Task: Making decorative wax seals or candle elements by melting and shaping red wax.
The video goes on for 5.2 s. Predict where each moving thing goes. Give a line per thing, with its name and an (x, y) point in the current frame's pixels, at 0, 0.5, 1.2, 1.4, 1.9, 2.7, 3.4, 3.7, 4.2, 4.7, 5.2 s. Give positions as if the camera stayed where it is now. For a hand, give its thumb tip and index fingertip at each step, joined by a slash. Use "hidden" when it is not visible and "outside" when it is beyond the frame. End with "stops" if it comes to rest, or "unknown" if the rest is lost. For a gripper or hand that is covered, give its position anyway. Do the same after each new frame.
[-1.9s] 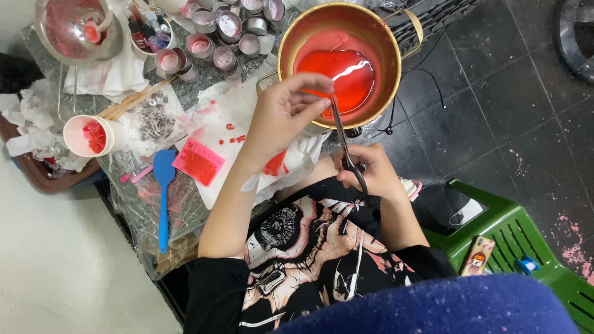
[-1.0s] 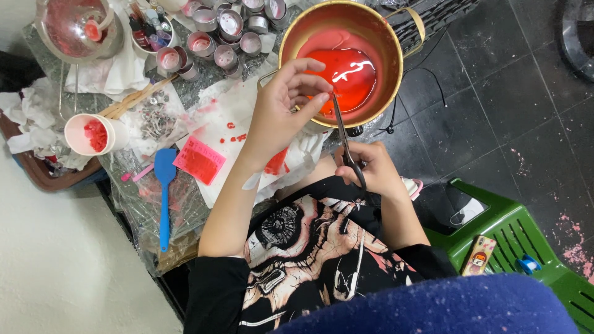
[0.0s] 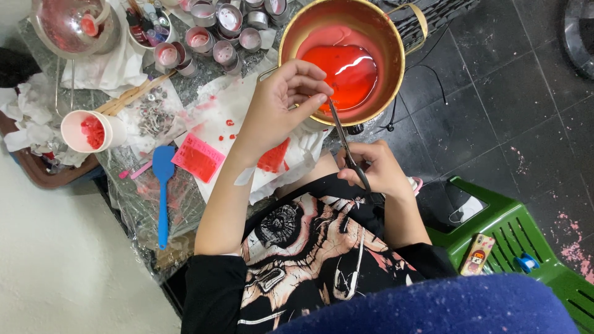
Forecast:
black-handled scissors: (345, 148) (346, 148) (350, 142) (355, 138) (358, 134) (357, 134) (357, 114) stops
left hand: (321, 98)/(322, 77) (326, 97)/(324, 75) (287, 87)/(281, 63) (219, 104)/(205, 81) (236, 119)/(229, 107) (352, 124)/(334, 100) (352, 97)/(336, 76) (351, 95)/(340, 72) (353, 98)/(334, 80) (348, 71)/(338, 53) (344, 94)/(342, 81)
right hand: (337, 174)/(345, 168) (339, 174)/(344, 168) (340, 169)/(345, 159) (355, 160)/(347, 157) (400, 148)/(340, 158) (403, 155)/(336, 161) (393, 135)/(336, 140) (397, 134)/(340, 140) (386, 141)/(335, 140) (387, 133)/(336, 140) (403, 129)/(335, 137)

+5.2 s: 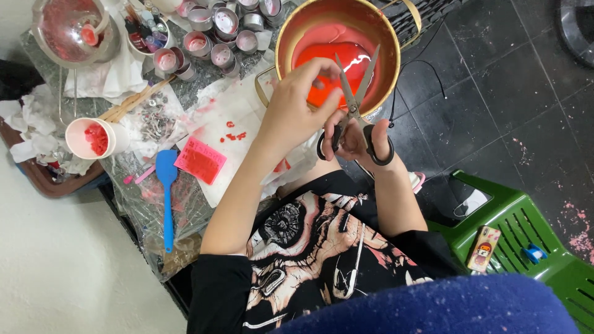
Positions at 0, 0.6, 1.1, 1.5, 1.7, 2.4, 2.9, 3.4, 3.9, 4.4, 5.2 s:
black-handled scissors: (354, 111) (349, 107) (351, 104) (354, 105) (354, 104) (362, 107) (358, 111) (356, 103) (352, 101) (368, 93) (345, 110)
left hand: (335, 90)/(332, 77) (347, 95)/(322, 85) (343, 83)/(327, 74) (330, 84)/(329, 75) (347, 107)/(355, 94) (321, 87)/(331, 69) (332, 104)/(332, 99) (331, 110)/(330, 106) (322, 110)/(324, 106) (211, 125)/(214, 118) (219, 163)/(206, 152)
right hand: (395, 123)/(329, 134) (375, 125)/(322, 130) (384, 116)/(325, 129) (387, 115)/(328, 129) (387, 112)/(327, 129) (419, 105)/(323, 117) (424, 118)/(322, 130) (399, 124)/(321, 124) (366, 127)/(324, 129) (395, 98)/(357, 127) (355, 121)/(322, 125)

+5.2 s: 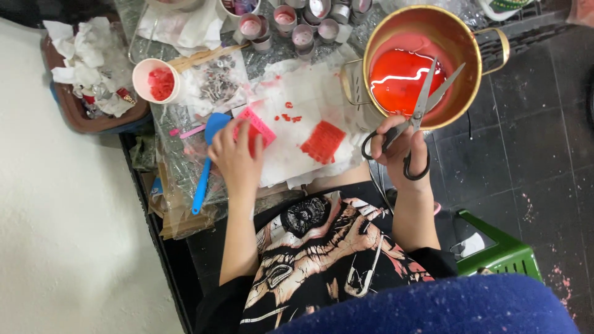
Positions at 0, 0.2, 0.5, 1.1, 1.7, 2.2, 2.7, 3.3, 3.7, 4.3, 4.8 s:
black-handled scissors: (416, 120) (392, 125) (313, 160) (314, 126) (305, 125) stops
pink silicone alphabet mold: (253, 130) (253, 130) (253, 130) (251, 136) (255, 126) (266, 126) (271, 128) (274, 130) (276, 129) (272, 147) (276, 153)
red wax sheet with molded letters: (252, 136) (252, 136) (252, 136) (251, 141) (258, 130) (270, 128) (275, 131) (278, 132) (280, 132) (276, 147) (277, 152)
left hand: (264, 139)/(256, 125) (244, 137)/(243, 121) (244, 130)/(242, 122) (243, 125)/(237, 116) (237, 137)/(235, 129) (246, 145)/(243, 134) (258, 155)/(248, 142) (266, 161)/(255, 143) (268, 160)/(258, 146) (268, 159)/(261, 143) (258, 154)/(265, 148)
right hand: (425, 133)/(384, 129) (397, 142)/(364, 137) (301, 178)/(303, 150) (315, 147)/(337, 118) (279, 154)/(279, 138) (290, 131)/(293, 111) (293, 136)/(297, 114) (293, 141)/(301, 117) (295, 143)/(307, 120) (294, 148)/(295, 130) (295, 140)/(294, 133)

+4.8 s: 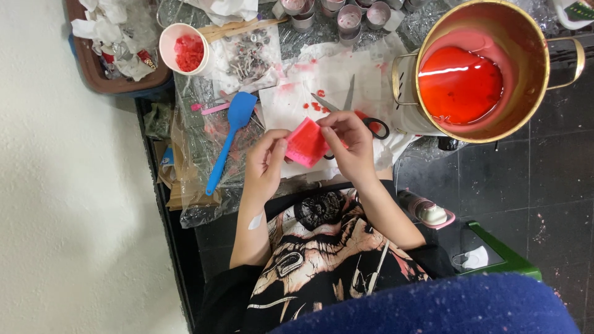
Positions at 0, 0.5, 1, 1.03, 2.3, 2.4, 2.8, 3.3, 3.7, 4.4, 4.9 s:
pink silicone alphabet mold: (305, 142) (311, 135) (308, 137) (308, 137) (304, 136) (303, 138) (294, 133) (297, 134) (293, 130) (293, 130) (296, 135)
left hand: (286, 140)/(293, 135) (286, 141)/(291, 132) (286, 141)/(292, 133) (287, 142)/(292, 134) (293, 145)/(290, 141) (295, 146)/(292, 139) (301, 149)/(297, 141) (303, 148)/(298, 143) (297, 141)/(294, 141) (300, 144)/(296, 143) (298, 147)/(294, 146)
right hand: (325, 130)/(326, 122) (307, 145)/(315, 122) (307, 148)/(308, 126) (307, 148)/(307, 126) (302, 157)/(304, 139) (302, 154)/(306, 137) (309, 148)/(312, 143) (312, 143)/(311, 139) (304, 145)/(304, 135) (310, 146)/(307, 139) (312, 140)/(310, 140)

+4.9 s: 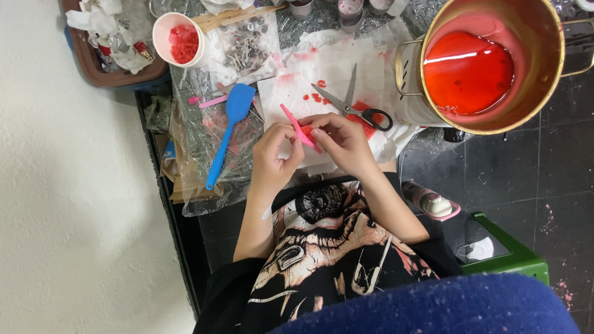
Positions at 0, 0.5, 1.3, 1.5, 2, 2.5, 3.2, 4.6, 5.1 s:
red wax sheet with molded letters: (307, 133) (307, 126) (312, 122) (310, 122) (310, 126) (307, 123) (309, 121) (315, 121) (316, 118)
left hand: (300, 139)/(295, 139) (310, 139)/(296, 133) (301, 135)/(293, 132) (299, 134)/(289, 130) (302, 133)/(294, 119) (284, 125)/(286, 121) (295, 129)/(287, 118) (293, 128)/(294, 117) (290, 125)/(290, 114)
right hand: (315, 133)/(312, 132) (315, 133)/(314, 132) (314, 131)/(316, 126) (315, 129)/(317, 124) (308, 130)/(310, 122) (312, 122)/(313, 117) (305, 132)/(314, 121) (307, 126)/(308, 117) (313, 119)/(314, 109)

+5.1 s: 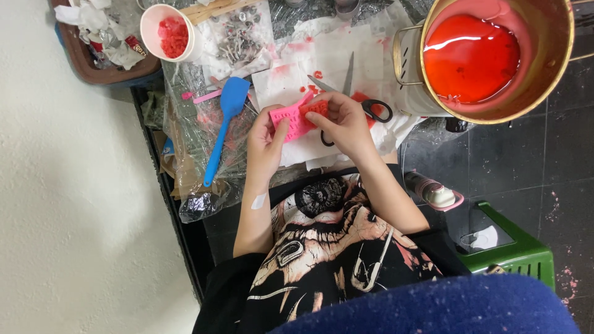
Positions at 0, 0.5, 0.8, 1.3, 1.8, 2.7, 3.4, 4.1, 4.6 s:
pink silicone alphabet mold: (291, 121) (289, 121) (288, 123) (287, 123) (283, 122) (274, 121) (248, 113) (241, 112) (241, 112)
red wax sheet with molded letters: (314, 113) (317, 112) (316, 112) (316, 112) (317, 111) (320, 108) (321, 111) (302, 123) (294, 123)
left hand: (287, 121)/(287, 110) (284, 121)/(283, 110) (281, 121)/(281, 110) (278, 121)/(278, 110) (273, 121)/(272, 109) (263, 120)/(260, 109) (240, 114)/(230, 100) (289, 132)/(283, 122) (288, 130)/(271, 104)
right hand: (310, 115)/(311, 104) (314, 113)/(316, 102) (315, 112)/(316, 102) (316, 112)/(318, 101) (321, 110)/(323, 98) (325, 105)/(328, 94) (329, 107)/(331, 98) (317, 117)/(311, 103) (316, 118)/(313, 110)

